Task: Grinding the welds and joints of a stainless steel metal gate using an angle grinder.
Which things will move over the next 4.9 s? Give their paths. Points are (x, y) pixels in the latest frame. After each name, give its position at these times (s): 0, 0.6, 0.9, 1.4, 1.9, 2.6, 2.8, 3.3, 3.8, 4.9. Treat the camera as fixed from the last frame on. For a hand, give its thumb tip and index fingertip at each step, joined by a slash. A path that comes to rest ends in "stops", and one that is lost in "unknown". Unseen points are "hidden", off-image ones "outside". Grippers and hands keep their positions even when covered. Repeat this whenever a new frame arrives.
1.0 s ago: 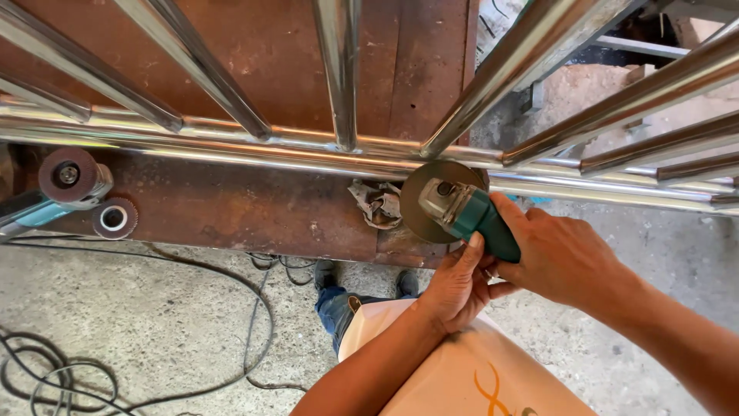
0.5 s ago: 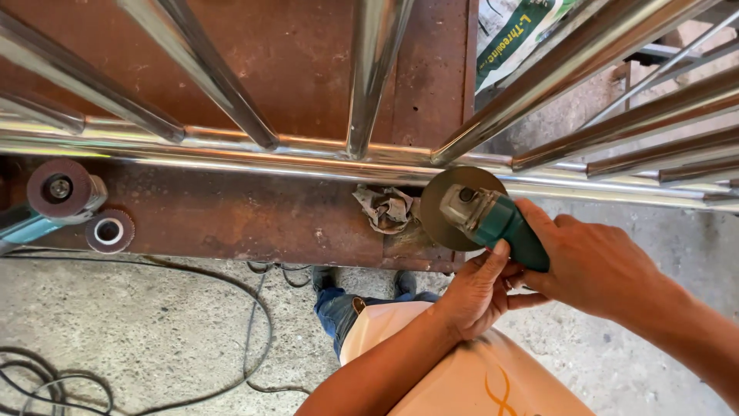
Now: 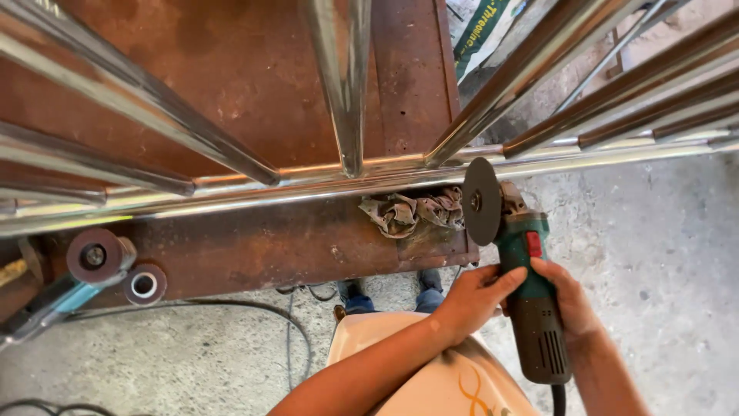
green and black angle grinder with dark disc: (523, 257) (517, 247) (519, 244) (504, 236) (513, 234) (524, 231) (529, 229) (543, 223) (535, 227) (512, 235)
left hand: (518, 276)/(521, 282) (531, 253)/(513, 271) (533, 250)/(514, 271) (520, 246)/(499, 259) (508, 235)/(504, 242) (536, 241)/(515, 246) (535, 239)/(516, 244) (552, 232)/(532, 237) (542, 239)/(526, 239) (527, 248)/(504, 250)
right hand: (539, 267)/(513, 268) (531, 254)/(514, 257) (532, 252)/(513, 254) (521, 246)/(506, 248) (416, 215)/(408, 217) (519, 236)/(517, 238) (523, 232)/(520, 237) (541, 223)/(535, 230) (531, 228)/(524, 234) (515, 235)/(507, 233)

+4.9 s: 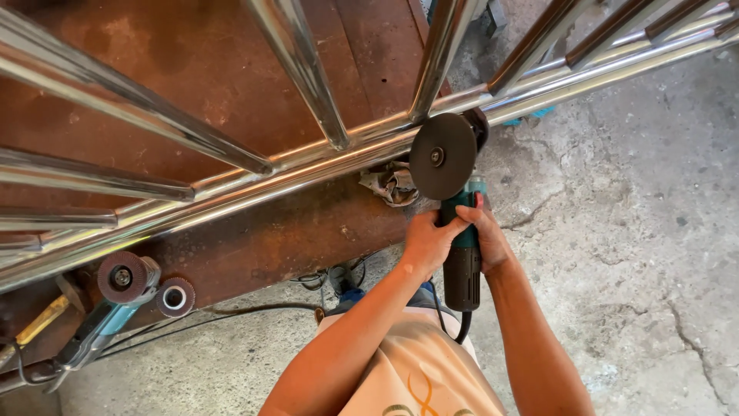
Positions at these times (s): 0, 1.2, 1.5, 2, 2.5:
green and black angle grinder with dark disc: (460, 206) (453, 204) (449, 207) (450, 210) (446, 215)
left hand: (473, 217)/(458, 222) (471, 222)/(445, 229) (466, 225)/(439, 233) (461, 228)/(434, 229) (454, 236)/(428, 237)
right hand: (461, 206)/(458, 204) (460, 199)/(443, 200) (456, 204)/(438, 205) (460, 199)/(435, 201) (455, 208)/(429, 209)

